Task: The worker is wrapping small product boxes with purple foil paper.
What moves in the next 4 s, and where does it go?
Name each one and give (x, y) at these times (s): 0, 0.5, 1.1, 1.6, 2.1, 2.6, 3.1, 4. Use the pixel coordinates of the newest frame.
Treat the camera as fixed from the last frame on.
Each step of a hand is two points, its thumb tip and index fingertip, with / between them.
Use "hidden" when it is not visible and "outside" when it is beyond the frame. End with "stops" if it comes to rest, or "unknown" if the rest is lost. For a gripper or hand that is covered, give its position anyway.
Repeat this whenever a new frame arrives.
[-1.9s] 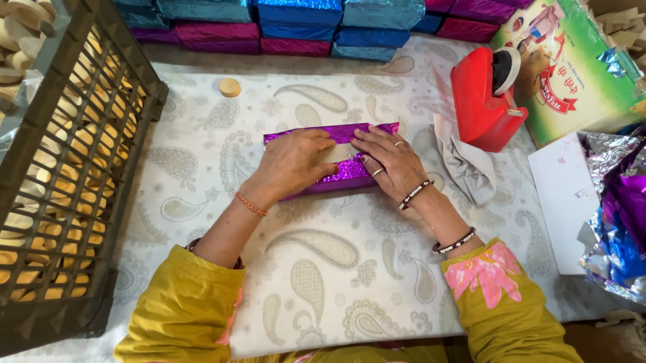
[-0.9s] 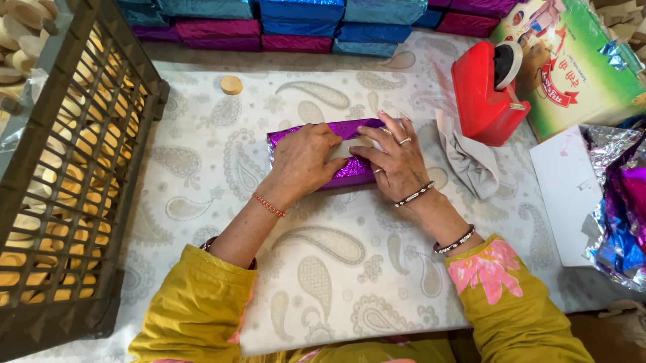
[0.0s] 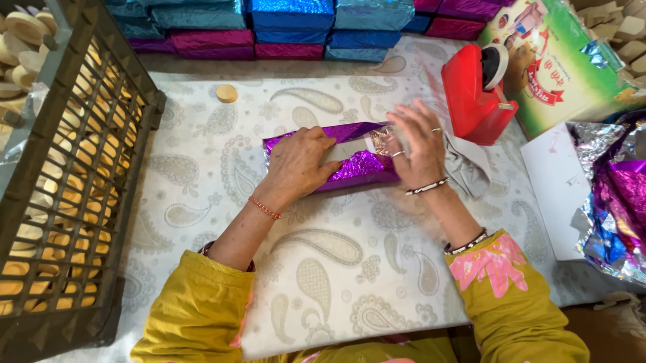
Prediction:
right hand: (392, 136)/(390, 116) (515, 95)/(518, 91) (500, 95)/(500, 98) (509, 86)/(509, 86) (510, 107)/(515, 99) (504, 113)/(510, 111) (497, 120)/(506, 114) (364, 135)/(369, 129)

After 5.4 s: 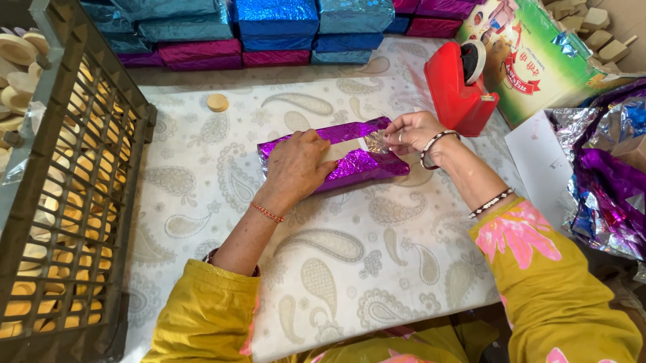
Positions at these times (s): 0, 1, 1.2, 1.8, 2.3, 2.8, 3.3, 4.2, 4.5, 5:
box in purple foil paper: (333, 156) (329, 156) (327, 154) (324, 158) (319, 156) (329, 156) stops
left hand: (335, 167)/(327, 147) (333, 166)/(326, 146) (329, 163)/(323, 137) (319, 174)/(310, 139) (313, 177)/(301, 152) stops
right hand: (388, 139)/(388, 136) (374, 148)/(362, 131) (333, 170)/(333, 128) (338, 169)/(327, 142) (336, 170)/(327, 142) (448, 103)/(453, 92) (487, 94)/(491, 95) (495, 97)/(492, 93) (491, 105)/(493, 99) (499, 108)/(498, 107)

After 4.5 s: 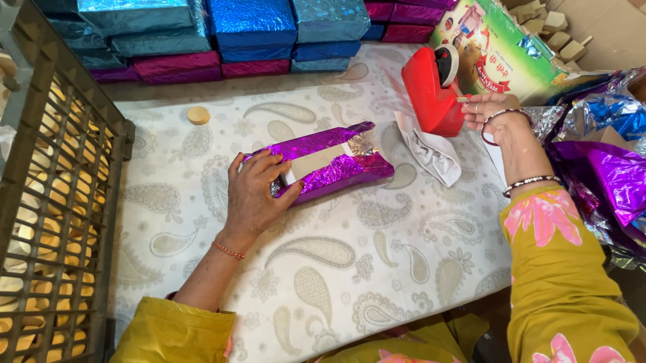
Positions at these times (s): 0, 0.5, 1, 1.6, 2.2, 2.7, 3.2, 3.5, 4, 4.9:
box in purple foil paper: (319, 165) (318, 164) (317, 164) (318, 164) (314, 162) (303, 161) stops
left hand: (301, 187)/(287, 166) (300, 187)/(287, 166) (299, 186)/(286, 166) (300, 187)/(286, 166) (300, 183)/(286, 161) (302, 180)/(267, 143) (304, 182)/(262, 141) (305, 182)/(264, 144) (306, 182)/(265, 143) (304, 185)/(270, 144)
right hand: (468, 107)/(469, 102) (475, 109)/(474, 109) (465, 108)/(464, 109) (464, 111)/(463, 113) (427, 111)/(424, 111) (297, 148)/(295, 152) (286, 152)/(290, 156) (283, 153)/(294, 156) (291, 157)/(310, 157) (301, 170)/(285, 161)

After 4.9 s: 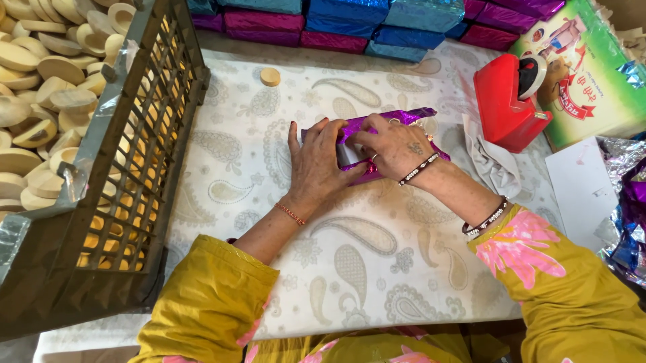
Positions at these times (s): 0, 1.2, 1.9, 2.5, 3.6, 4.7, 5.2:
box in purple foil paper: (367, 148) (375, 148) (389, 154) (400, 153) (383, 180) stops
left hand: (367, 170)/(344, 124) (363, 168)/(349, 131) (354, 155)/(346, 126) (382, 188)/(386, 180) (397, 199)/(379, 153) stops
right hand: (367, 155)/(355, 143) (429, 152)/(433, 145) (428, 160)/(420, 160) (398, 186)/(431, 128) (436, 173)/(419, 148) (521, 120)/(520, 110) (535, 105)/(539, 108)

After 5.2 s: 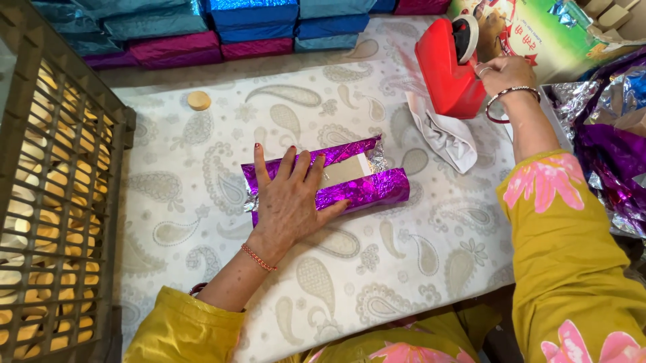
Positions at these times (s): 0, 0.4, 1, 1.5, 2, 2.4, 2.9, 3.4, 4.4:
box in purple foil paper: (329, 179) (322, 174) stops
right hand: (478, 67)/(483, 70) (481, 70)/(488, 72) (493, 80)/(493, 77) (487, 89)/(493, 85) (488, 104)/(498, 96) (378, 128)/(381, 118) (343, 147)/(346, 138) (343, 147)/(352, 140) (374, 130)/(373, 116)

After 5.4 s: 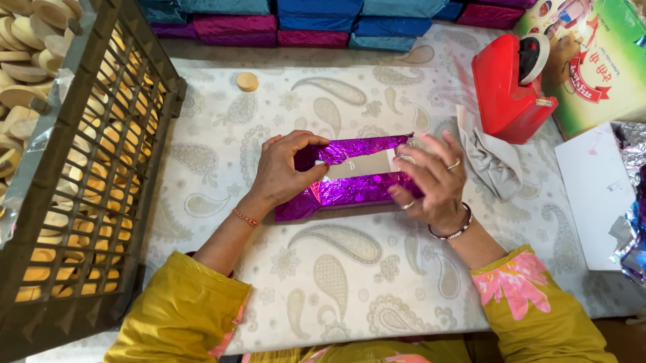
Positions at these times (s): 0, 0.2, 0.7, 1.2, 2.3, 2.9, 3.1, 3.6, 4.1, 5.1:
box in purple foil paper: (353, 175) (350, 178) (359, 161) stops
left hand: (326, 170)/(325, 146) (328, 172)/(324, 148) (335, 168)/(333, 152) (359, 190)/(337, 159) (334, 170)/(331, 161) stops
right hand: (395, 180)/(400, 157) (357, 223)/(365, 183) (393, 175)/(385, 153) (369, 198)/(373, 159) (522, 103)/(523, 96) (537, 94)/(535, 98) (545, 89)/(545, 90) (546, 107)/(547, 105) (544, 114)/(547, 113) (544, 112)/(541, 117)

